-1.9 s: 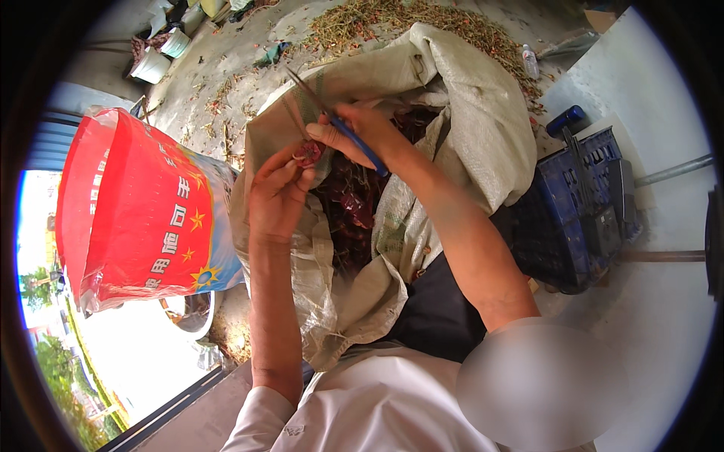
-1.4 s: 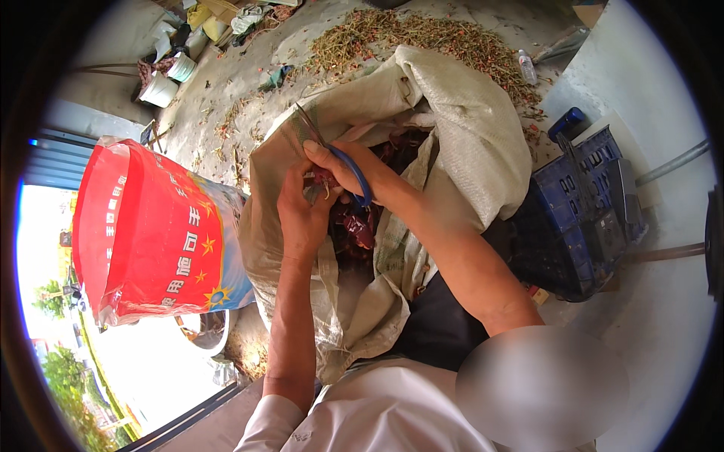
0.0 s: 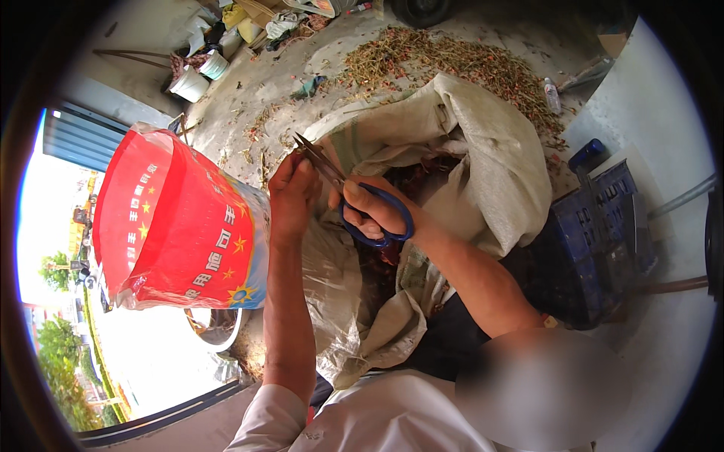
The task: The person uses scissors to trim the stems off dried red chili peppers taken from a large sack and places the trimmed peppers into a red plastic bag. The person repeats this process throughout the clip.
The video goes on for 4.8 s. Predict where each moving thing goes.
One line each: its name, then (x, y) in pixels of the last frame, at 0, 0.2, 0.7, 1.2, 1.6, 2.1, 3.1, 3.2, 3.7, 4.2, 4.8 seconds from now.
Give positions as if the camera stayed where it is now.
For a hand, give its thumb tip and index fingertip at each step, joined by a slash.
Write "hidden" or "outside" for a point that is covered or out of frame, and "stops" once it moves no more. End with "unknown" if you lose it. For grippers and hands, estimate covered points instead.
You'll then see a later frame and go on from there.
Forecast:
blue-handled scissors: (348, 190) (365, 187) (392, 147) (365, 162) (368, 161) (364, 166) (381, 135) (388, 129) (389, 127) (392, 130) (388, 142)
bunch of dried red chili peppers: (305, 160) (311, 168) (326, 188) (325, 146) (325, 146) (325, 153) (349, 175) (366, 203) (370, 202) (373, 202) (333, 135)
left hand: (306, 162)/(315, 155) (313, 173)/(322, 163) (333, 190)/(332, 171) (333, 147)/(335, 138) (332, 144)/(340, 138) (331, 150)/(338, 145) (351, 173)/(360, 168) (364, 201)/(372, 194) (359, 185)/(371, 171) (370, 211)/(376, 198) (338, 155)/(339, 142)
right hand: (350, 185)/(339, 209) (384, 152)/(354, 184) (391, 122)/(372, 146) (347, 179)/(378, 151) (356, 181)/(381, 151) (354, 184)/(377, 154) (358, 152)/(387, 149) (367, 144)/(398, 140) (368, 143)/(401, 131) (372, 143)/(403, 131) (368, 155)/(396, 152)

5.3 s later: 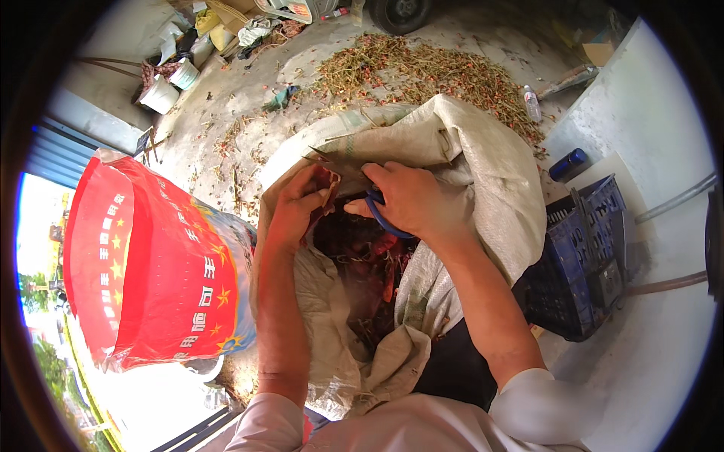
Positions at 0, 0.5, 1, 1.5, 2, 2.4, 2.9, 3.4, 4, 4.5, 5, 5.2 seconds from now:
blue-handled scissors: (366, 190) (372, 188) (365, 206) (367, 209) (383, 179) (404, 164) (389, 181) (390, 184) (427, 255) (440, 307) (419, 363) (414, 361)
bunch of dried red chili peppers: (322, 181) (303, 182) (298, 178) (305, 179) (310, 180) (322, 194) (68, 283) hidden hidden hidden hidden hidden
bunch of dried red chili peppers: hidden hidden hidden hidden hidden hidden hidden hidden hidden (374, 285) (369, 314) (374, 329)
left hand: (327, 191)/(329, 166) (314, 178)/(311, 164) (307, 173)/(304, 165) (311, 184)/(309, 166) (320, 184)/(314, 168) (324, 199)/(316, 175) unknown
right hand: (351, 209)/(375, 175) (354, 209)/(375, 176) (355, 224)/(374, 191) (353, 235)/(379, 208) (371, 199)/(370, 194) (407, 151)/(375, 167) (393, 171)/(368, 183) (396, 185)/(376, 191) (438, 225)/(401, 239) (445, 308)/(421, 299) (398, 382)/(429, 368) (397, 378)/(424, 364)

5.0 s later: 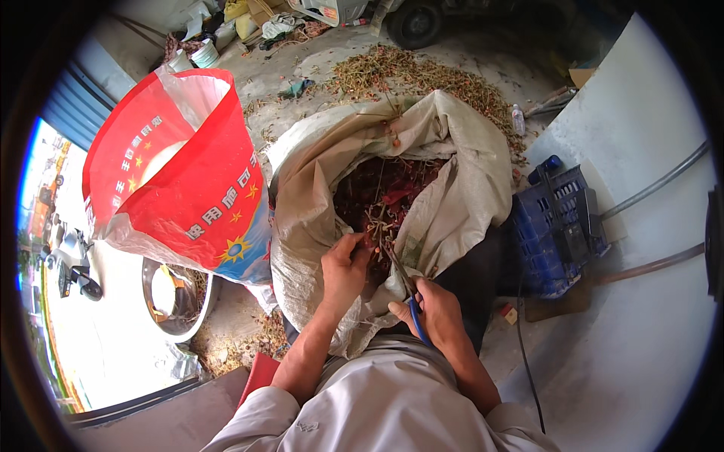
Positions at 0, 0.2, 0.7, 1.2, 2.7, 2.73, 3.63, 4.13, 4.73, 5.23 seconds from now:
blue-handled scissors: (408, 289) (404, 289) (404, 290) (411, 317) (390, 284) (388, 282) (389, 280) (401, 293) (449, 279) (411, 289)
bunch of dried red chili peppers: (366, 242) (370, 255) (375, 268) (396, 280) (344, 219) (344, 220) (348, 245) (371, 255) (339, 188) (345, 207)
left hand: (368, 250)/(365, 238) (368, 259)/(370, 249) (379, 260)/(381, 257) (387, 277)/(387, 275) (342, 211)/(345, 210) (340, 212)/(345, 211) (353, 245)/(349, 228) (376, 255)/(382, 250) (348, 195)/(339, 189) (356, 209)/(352, 204)
right hand: (389, 305)/(417, 298) (387, 304)/(413, 294) (383, 302)/(403, 291) (439, 322)/(389, 319) (374, 297)/(388, 277) (371, 296)/(388, 276) (375, 289)/(401, 277) (404, 299)/(387, 305) (483, 286)/(438, 259) (400, 296)/(398, 282)

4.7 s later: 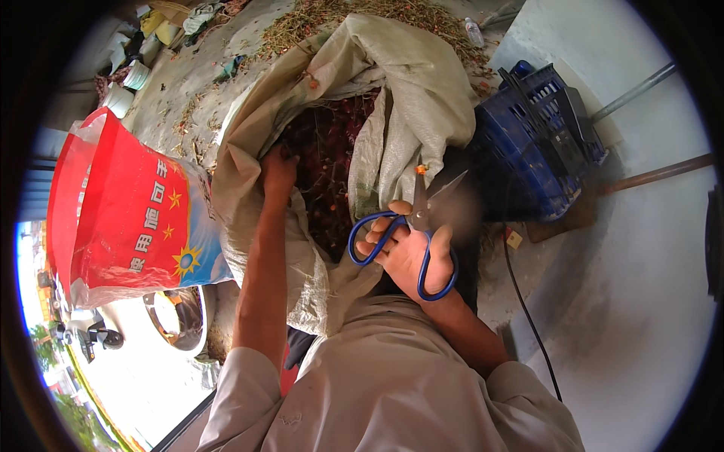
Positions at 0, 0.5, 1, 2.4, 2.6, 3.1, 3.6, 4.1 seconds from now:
blue-handled scissors: (415, 226) (373, 247) (356, 240) (410, 238) (423, 232) (418, 235) (365, 233) (373, 248)
bunch of dried red chili peppers: (287, 153) (287, 173) (305, 213) (297, 228) (284, 195) (303, 146) (304, 210) (312, 221)
left hand: (298, 157)/(288, 154) (299, 171)/(294, 167) (328, 219)/(322, 210) (300, 216)/(300, 201) (300, 185)/(296, 176) (315, 146)/(309, 139) (324, 204)/(322, 189) (339, 219)/(334, 207)
right hand: (459, 227)/(397, 204) (360, 260)/(360, 241) (342, 259)/(371, 242) (443, 243)/(393, 218) (457, 229)/(410, 211) (426, 252)/(397, 221) (349, 253)/(376, 229) (360, 264)/(369, 264)

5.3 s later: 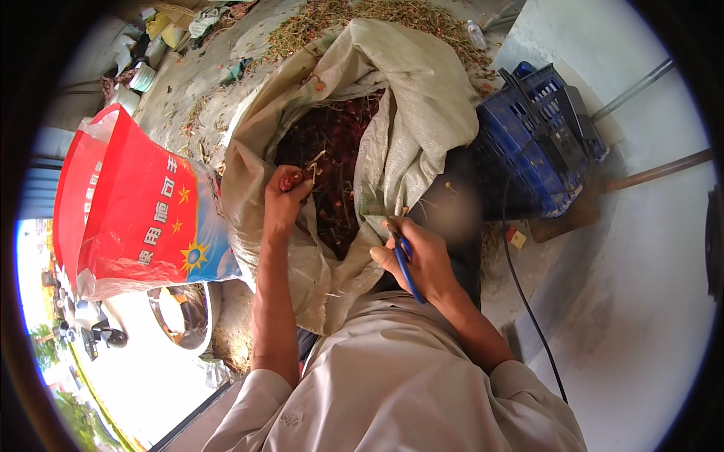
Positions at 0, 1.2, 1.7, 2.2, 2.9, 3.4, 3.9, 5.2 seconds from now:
blue-handled scissors: (398, 245) (388, 261) (439, 244) (434, 250) (419, 254) (408, 253) (374, 245) (367, 242)
bunch of dried red chili peppers: (292, 182) (334, 220) (339, 239) hidden hidden hidden hidden hidden
bunch of dried red chili peppers: hidden hidden hidden hidden hidden (292, 184) (300, 185) (337, 218)
left hand: (312, 182)/(307, 175) (359, 220)/(352, 212) (362, 244)/(354, 233) (48, 192)/(38, 181) (314, 199)/(317, 182) (296, 187)/(293, 184) (299, 189)/(301, 176) (344, 221)/(336, 208)
right hand: (373, 255)/(387, 229) (393, 273)/(374, 270) (470, 251)/(417, 239) (467, 245)/(416, 236) (433, 264)/(396, 251) (417, 265)/(387, 251) (354, 264)/(375, 249) (351, 259)/(376, 253)

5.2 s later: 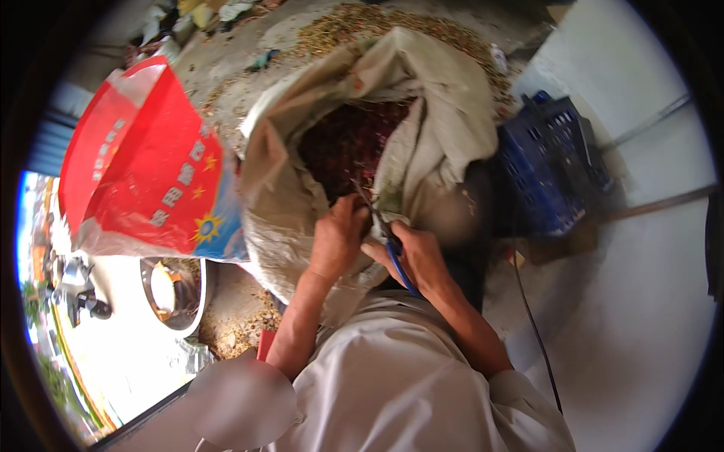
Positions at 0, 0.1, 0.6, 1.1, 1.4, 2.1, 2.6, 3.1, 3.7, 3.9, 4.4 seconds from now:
blue-handled scissors: (387, 236) (393, 236) (441, 244) (439, 241) (444, 238) (395, 241) (379, 231) (395, 239) (380, 238) (385, 242) (424, 251)
bunch of dried red chili peppers: (360, 210) (363, 210) (367, 228) (327, 162) (324, 162) (329, 203) (341, 209) (339, 219) (343, 224) (348, 230) (392, 227)
left hand: (366, 214)/(360, 200) (368, 211)/(365, 203) (361, 226)/(369, 227) (334, 165)/(326, 156) (329, 164)/(324, 159) (320, 181)/(326, 179) (339, 194)/(340, 181) (341, 198)/(340, 191) (346, 211)/(345, 200) (354, 213)/(353, 203) (403, 209)/(403, 204)
right hand: (370, 250)/(393, 248) (375, 251)/(386, 249) (472, 248)/(419, 237) (473, 251)/(417, 226) (472, 255)/(421, 224) (369, 245)/(386, 229) (361, 250)/(395, 228) (379, 245)/(380, 227) (364, 260)/(389, 227) (369, 262)/(396, 231) (404, 253)/(420, 252)

